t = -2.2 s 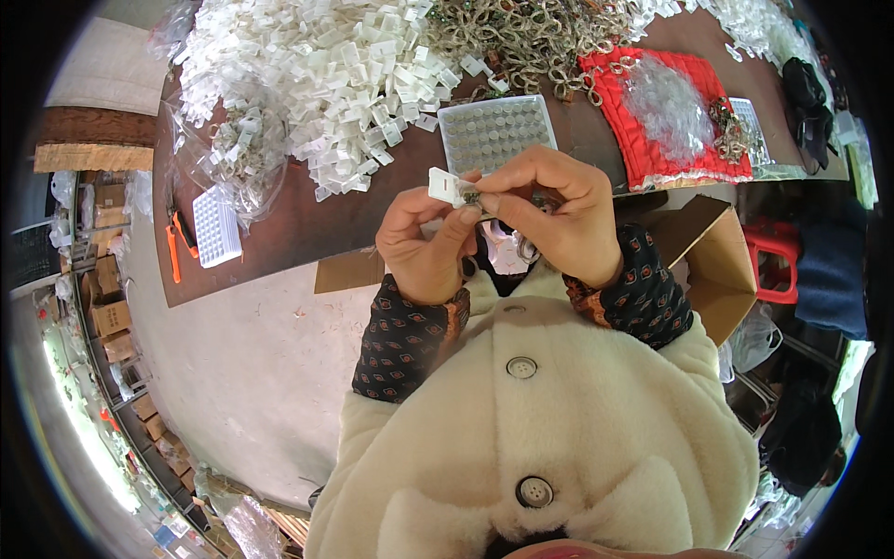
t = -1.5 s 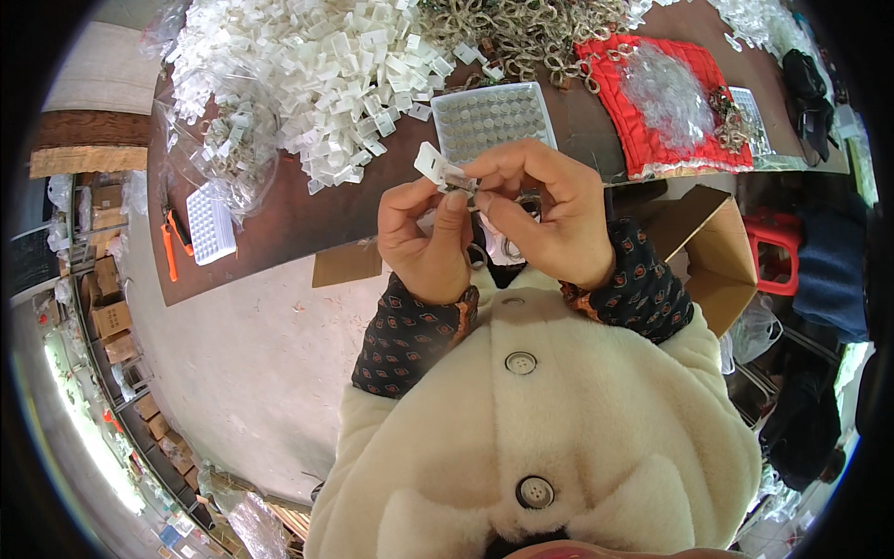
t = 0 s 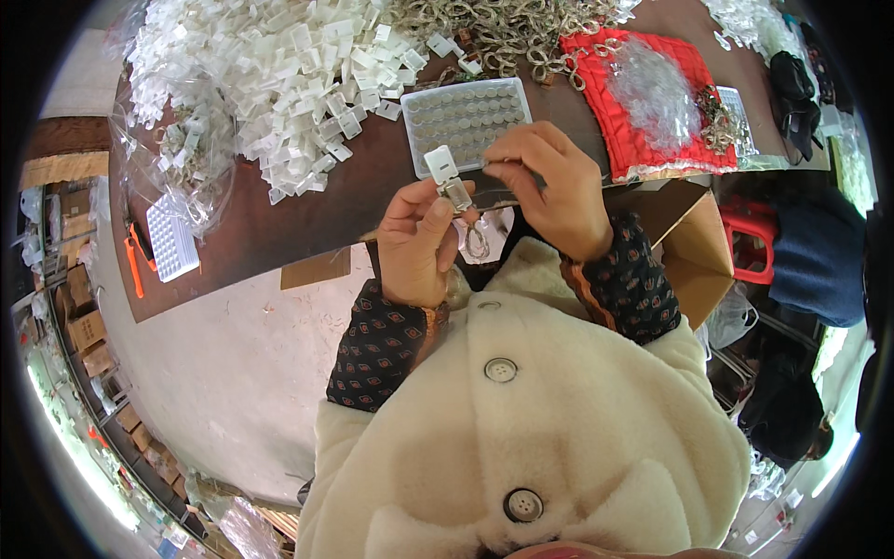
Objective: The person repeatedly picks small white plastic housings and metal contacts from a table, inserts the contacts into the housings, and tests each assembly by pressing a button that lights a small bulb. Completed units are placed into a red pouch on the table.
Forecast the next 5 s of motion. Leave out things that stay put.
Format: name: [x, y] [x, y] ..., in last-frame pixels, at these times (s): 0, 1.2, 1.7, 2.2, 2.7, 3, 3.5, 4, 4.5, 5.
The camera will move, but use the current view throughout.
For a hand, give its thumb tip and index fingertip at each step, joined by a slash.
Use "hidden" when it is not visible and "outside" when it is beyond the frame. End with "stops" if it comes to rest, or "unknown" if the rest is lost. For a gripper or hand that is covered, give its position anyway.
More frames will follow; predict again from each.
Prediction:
white plastic battery housing: [448, 177] [445, 174] [450, 177] [446, 179] [469, 212] [463, 217] [488, 218] [501, 215] [493, 215] [494, 216]
coiled LED wire string: [475, 238] [472, 243] [479, 244] [475, 264] [486, 276] [485, 279] [505, 276] [519, 270] [511, 273] [510, 274]
left hand: [438, 201]/[438, 179] [438, 204]/[442, 186] [437, 202]/[441, 186] [432, 208]/[441, 192] [441, 213]/[466, 197] [435, 204]/[461, 188] [464, 213]/[482, 200] [488, 211]/[498, 203] [475, 210]/[489, 202] [475, 212]/[491, 200]
right hand: [500, 170]/[494, 156] [493, 202]/[474, 181] [492, 171]/[482, 158] [477, 226]/[464, 201] [478, 217]/[469, 198] [480, 231]/[466, 217] [578, 196]/[578, 173] [644, 147]/[647, 140] [652, 144]/[655, 135] [630, 167]/[632, 156]

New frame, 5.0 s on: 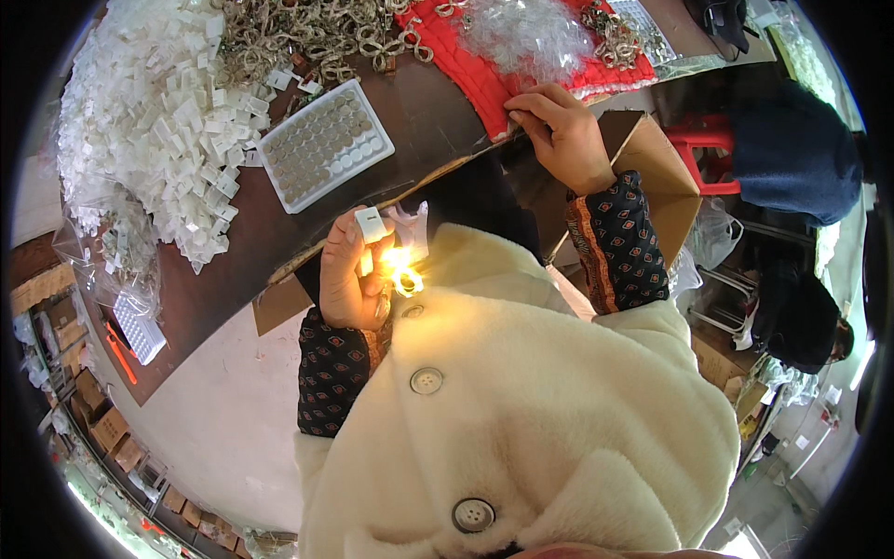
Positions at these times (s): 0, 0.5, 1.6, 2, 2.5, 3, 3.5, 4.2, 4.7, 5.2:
white plastic battery housing: [370, 224] [373, 224] [379, 222] [381, 210] [362, 222] [362, 227] [325, 254] [282, 225] hidden hidden
coiled LED wire string: [405, 275] [406, 275] [412, 270] [416, 261] [401, 271] [396, 272] [363, 255] hidden hidden hidden
coiled LED wire string: hidden hidden hidden hidden hidden hidden hidden [340, 163] [324, 255] [400, 72]
left hand: [344, 228]/[367, 208] [349, 229]/[365, 210] [355, 231]/[370, 210] [363, 220]/[368, 199] [345, 228]/[350, 207] [351, 229]/[349, 209] [319, 225]/[330, 228] [308, 212]/[283, 181] [300, 228]/[316, 209] [298, 215]/[309, 189]
right hand: [518, 118]/[515, 106] [518, 121]/[515, 112] [523, 71]/[521, 57] [438, 136]/[429, 128] [375, 207]/[366, 200] [375, 212]/[362, 203] [351, 49]/[346, 40] [330, 135]/[323, 132] [332, 223]/[297, 208] [375, 91]/[359, 75]

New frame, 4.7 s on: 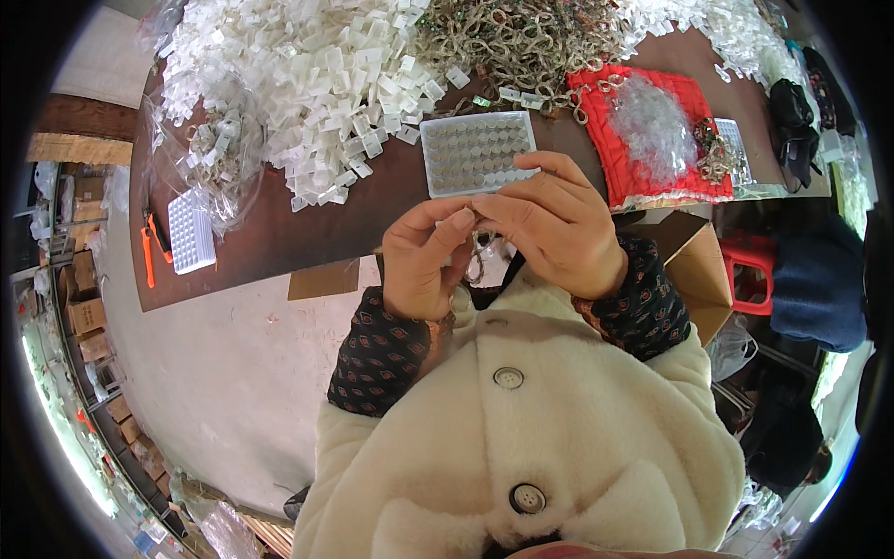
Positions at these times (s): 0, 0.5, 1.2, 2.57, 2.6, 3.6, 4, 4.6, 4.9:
white plastic battery housing: [510, 95] [510, 95] [520, 101] [419, 201] [419, 200] [430, 208] [414, 192] [427, 216] [430, 215]
coiled LED wire string: [485, 246] [577, 127] [574, 95] [520, 229] [520, 229] [499, 221] [479, 241] [468, 267] [467, 265]
left hand: [456, 214]/[471, 204] [453, 202]/[462, 184] [477, 208]/[470, 181] [448, 226]/[425, 197] [446, 226]/[421, 199] [437, 230]/[413, 220] [414, 221]/[411, 212] [419, 237]/[422, 227] [420, 235]/[423, 223]
right hand: [497, 223]/[484, 197] [551, 132]/[544, 114] [544, 91]/[537, 84] [478, 234]/[463, 210] [476, 234]/[462, 209] [476, 229]/[485, 206] [452, 242]/[450, 207] [500, 182]/[492, 167] [482, 186]/[473, 172]

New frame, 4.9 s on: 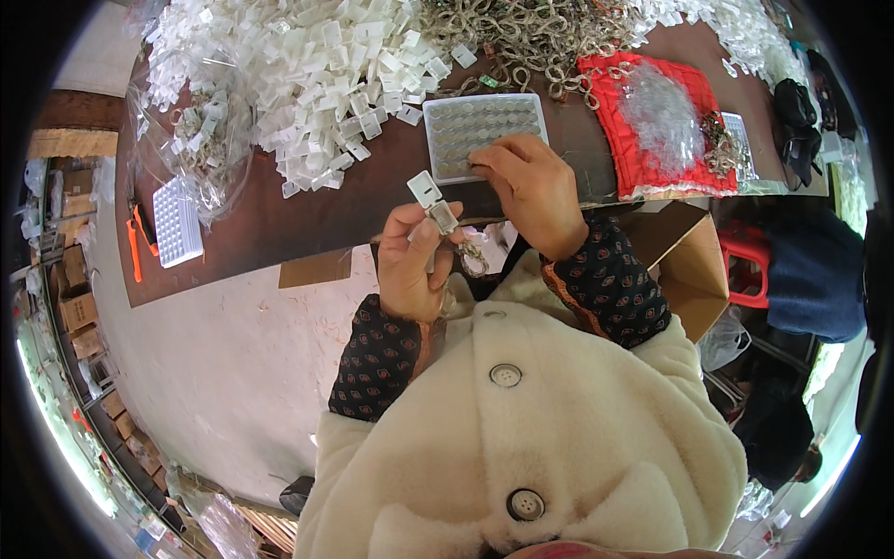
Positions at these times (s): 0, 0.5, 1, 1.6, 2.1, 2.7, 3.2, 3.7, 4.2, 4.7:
white plastic battery housing: [433, 201] [441, 187] [434, 185] [437, 186] [438, 189] [459, 223] [459, 222] [486, 225] [495, 224] [506, 225]
coiled LED wire string: [472, 254] [475, 248] [470, 252] [470, 248] [474, 261] [478, 271] [475, 276] [504, 275] [509, 274] [518, 271]
left hand: [422, 223]/[425, 209] [432, 219]/[432, 204] [429, 216]/[429, 205] [424, 213]/[427, 203] [419, 217]/[431, 211] [433, 215]/[446, 218] [431, 214]/[463, 210] [461, 215]/[484, 225] [473, 217]/[496, 224] [488, 227]/[492, 213]
right hand: [488, 171]/[479, 156] [480, 216]/[465, 205] [477, 211]/[455, 192] [467, 194]/[462, 180] [461, 239]/[452, 213] [470, 238]/[457, 216] [477, 236]/[461, 225] [591, 196]/[590, 175] [641, 155]/[642, 146] [532, 216]/[525, 209]

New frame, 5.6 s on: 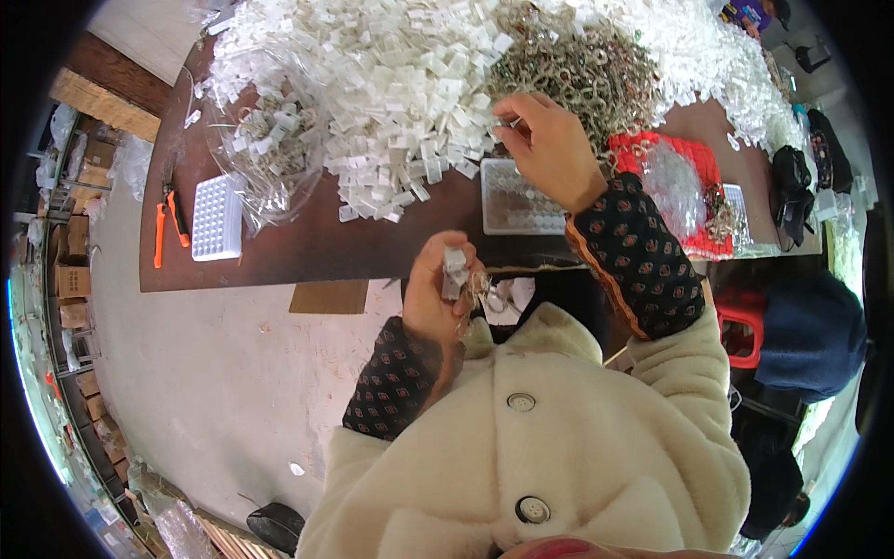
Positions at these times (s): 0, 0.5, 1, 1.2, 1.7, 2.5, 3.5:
coiled LED wire string: [479, 288] [480, 257] [493, 262] [497, 276] hidden hidden hidden
white plastic battery housing: hidden [483, 107] [468, 191] [456, 212] [443, 219] [463, 228] [509, 273]
left hand: [437, 239]/[455, 240] [448, 244]/[442, 234] [455, 215]/[472, 206] [461, 226]/[472, 221] [442, 229]/[451, 223] [468, 243]/[474, 234] [524, 287]/[510, 240]
right hand: [502, 134]/[497, 117] [496, 115]/[491, 107] [494, 195]/[490, 182] [492, 235]/[484, 221] [492, 76]/[505, 70] [665, 116]/[653, 121] [556, 278]/[559, 237]

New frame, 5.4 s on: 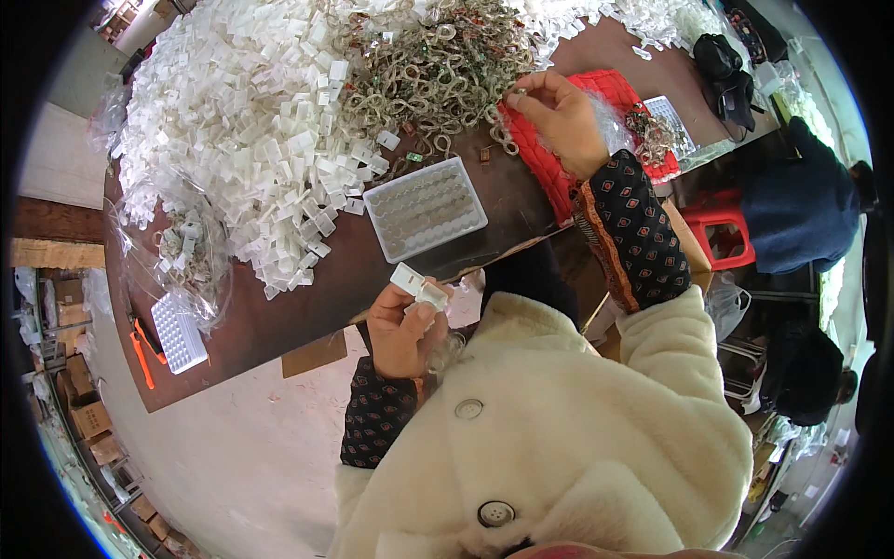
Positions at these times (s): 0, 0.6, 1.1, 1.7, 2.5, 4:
white plastic battery housing: [419, 286] [423, 281] [402, 273] [389, 285] [379, 274] [371, 264]
coiled LED wire string: [527, 95] [535, 101] [487, 233] [429, 317] [424, 310] [408, 300]
left hand: [425, 305]/[428, 284] [424, 297]/[430, 277] [408, 294]/[409, 263] [410, 301]/[384, 274] [397, 292]/[382, 284] [393, 293]/[381, 257]
right hand: [511, 101]/[511, 93] [523, 104]/[518, 90] [468, 236]/[457, 218] [435, 289]/[414, 278] [422, 300]/[396, 280] [427, 285]/[403, 275]

